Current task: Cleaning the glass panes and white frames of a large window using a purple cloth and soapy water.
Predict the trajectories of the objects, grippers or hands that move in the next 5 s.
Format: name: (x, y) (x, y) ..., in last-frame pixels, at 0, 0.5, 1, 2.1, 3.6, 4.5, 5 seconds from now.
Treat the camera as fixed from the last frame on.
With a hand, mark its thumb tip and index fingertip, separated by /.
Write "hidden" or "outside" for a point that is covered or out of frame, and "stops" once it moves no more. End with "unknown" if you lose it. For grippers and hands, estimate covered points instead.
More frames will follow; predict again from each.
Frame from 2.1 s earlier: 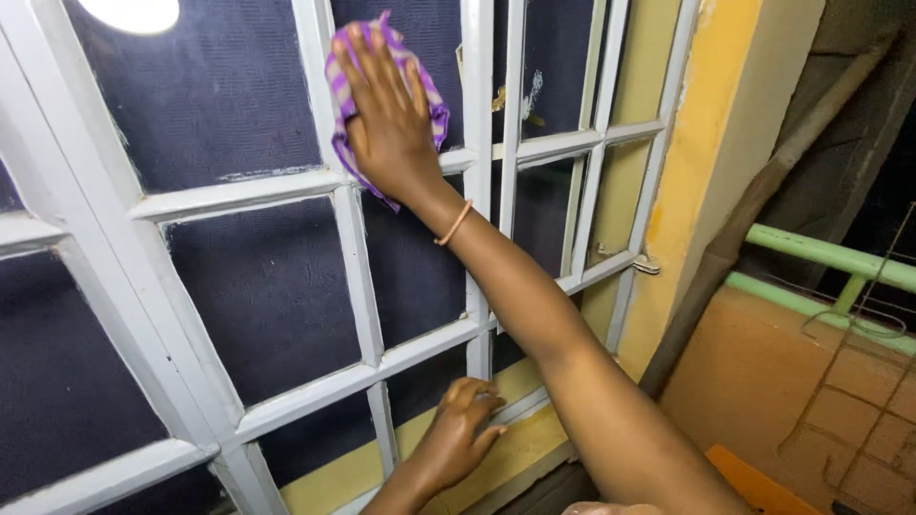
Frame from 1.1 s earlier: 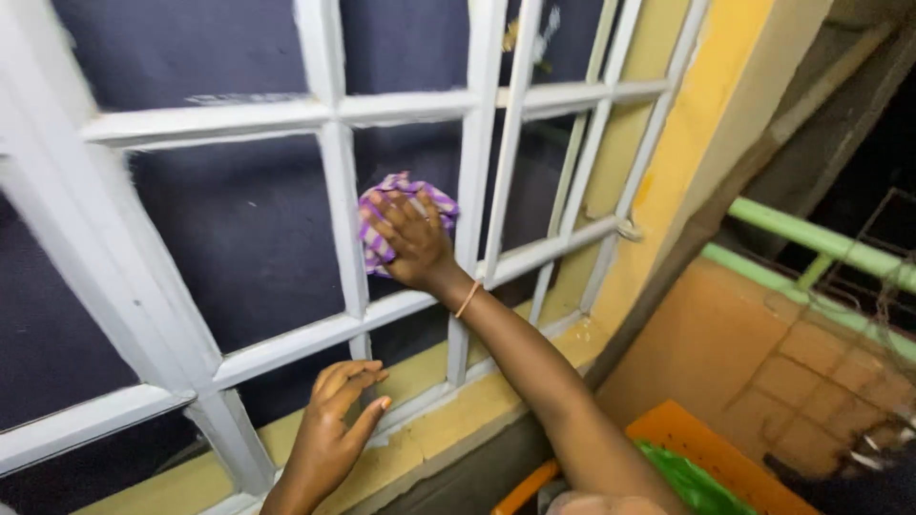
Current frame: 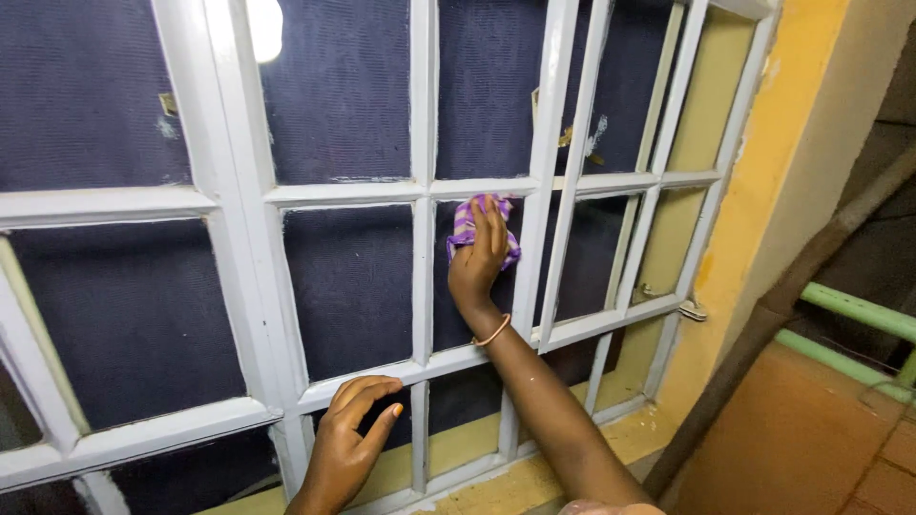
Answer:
purple striped cloth: (484, 232) (347, 109) (354, 22) (385, 20) (338, 265) (321, 288) (411, 313)
left hand: (398, 408)/(396, 387) (374, 418)/(376, 395) (340, 448)/(337, 425) (335, 441)/(329, 424) (336, 437)/(332, 418) (355, 442)/(354, 420) (335, 471)/(334, 452)
right hand: (478, 243)/(475, 201) (304, 125)/(313, 45) outside (347, 1)/outside (318, 285)/(331, 227) (297, 316)/(309, 255) (385, 313)/(433, 268)

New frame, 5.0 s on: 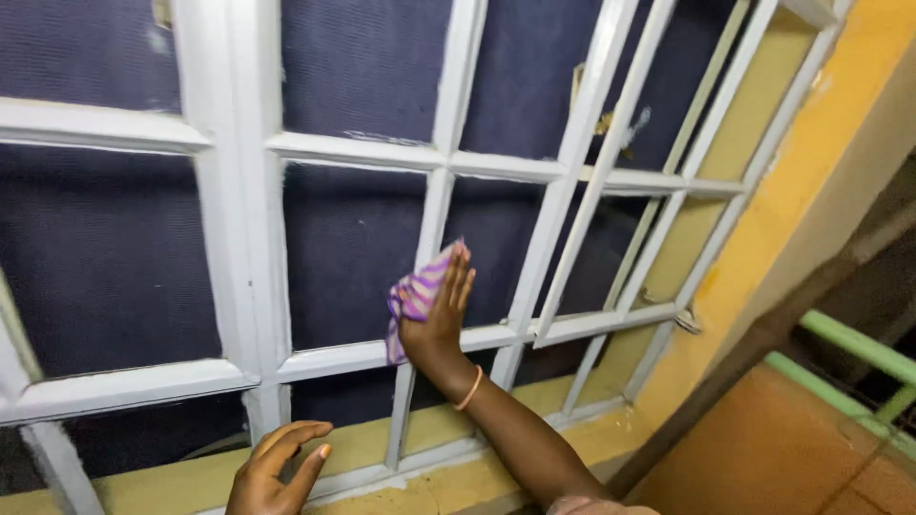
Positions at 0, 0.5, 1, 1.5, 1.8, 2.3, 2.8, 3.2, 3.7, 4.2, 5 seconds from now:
purple striped cloth: (426, 296) (422, 300) (483, 299) (445, 257) (426, 344) (490, 360) (521, 385) (566, 366) (522, 413) (592, 350) (634, 342)
left hand: (324, 450)/(324, 430) (360, 451)/(362, 429) (360, 461)/(361, 441) (355, 467)/(357, 448) (365, 464)/(366, 446) (403, 460)/(408, 443) (504, 380)/(506, 359) (561, 317)/(548, 278) (554, 304)/(544, 274) stops
right hand: (398, 292)/(458, 253) (392, 305)/(439, 260) (460, 294)/(516, 265) (414, 264)/(457, 224) (394, 368)/(407, 325) (479, 362)/(498, 333) (514, 373)/(537, 361) (551, 360)/(574, 349) (525, 384)/(527, 385) (589, 344)/(597, 339) (633, 334)/(642, 328)

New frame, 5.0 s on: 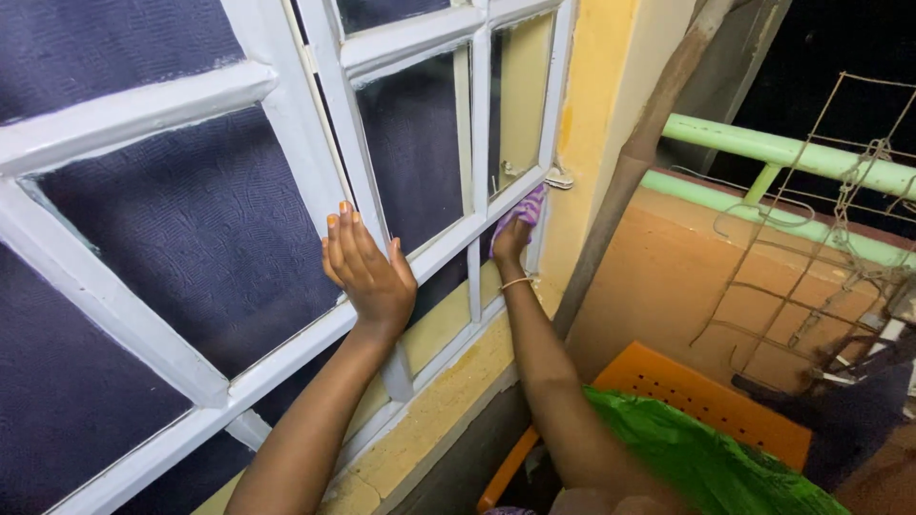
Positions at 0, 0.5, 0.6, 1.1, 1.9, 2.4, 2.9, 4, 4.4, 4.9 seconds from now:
purple striped cloth: (522, 215) (514, 275) (507, 280) (519, 252) (503, 193) (473, 226) (424, 254) (459, 241) (457, 256) (455, 293)
left hand: (391, 241)/(353, 218) (390, 244)/(353, 221) (389, 243)/(352, 221) (388, 246)/(349, 224) (380, 250)/(342, 228) (382, 253)/(344, 231) (377, 255)/(341, 232) stops
right hand: (519, 207)/(526, 195) (524, 282)/(532, 262) (515, 284)/(526, 268) (516, 246)/(528, 236) (505, 181)/(503, 183) (472, 219)/(478, 199) (392, 260)/(422, 216) (448, 245)/(463, 213) (454, 255)/(460, 227) (454, 288)/(456, 268)

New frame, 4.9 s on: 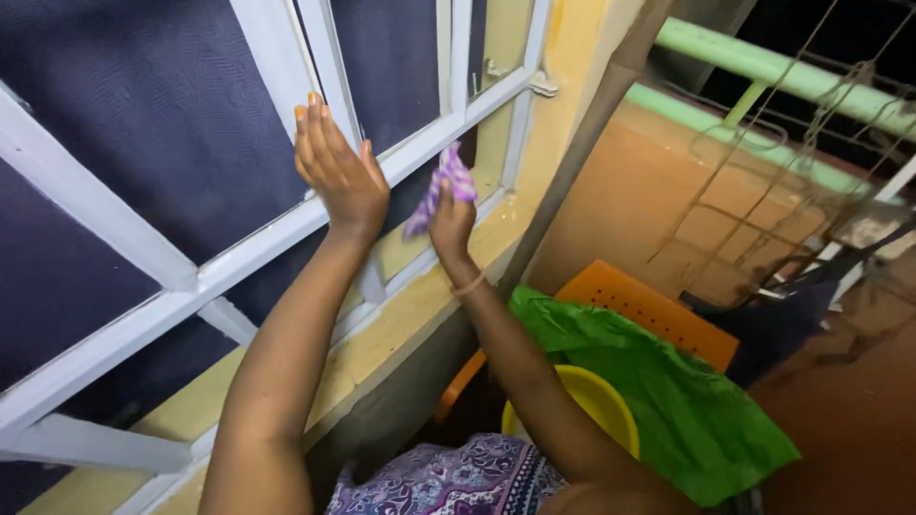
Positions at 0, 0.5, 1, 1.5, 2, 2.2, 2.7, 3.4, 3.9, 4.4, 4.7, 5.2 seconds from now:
purple striped cloth: (442, 189) (432, 286) (417, 305) (471, 259) (513, 212) (523, 199) (475, 261) (400, 336) (451, 287) (498, 230) (508, 226) (425, 309)
left hand: (365, 143)/(323, 109) (365, 144)/(326, 111) (366, 147)/(327, 116) (376, 149)/(341, 115) (384, 151)/(358, 122) (383, 150)/(357, 122) (376, 149)/(345, 117) (377, 146)/(351, 118) (375, 149)/(348, 120) (386, 185)/(361, 154) (455, 323)/(463, 302) (440, 316)/(438, 299)
right hand: (442, 183)/(444, 162) (442, 264)/(431, 257) (381, 321)/(407, 289) (442, 265)/(462, 240) (498, 217)/(513, 198) (510, 204)/(524, 187) (459, 270)/(459, 260) (389, 351)/(381, 330) (439, 290)/(432, 278) (493, 219)/(495, 213) (500, 225)/(511, 210) (407, 320)/(409, 300)

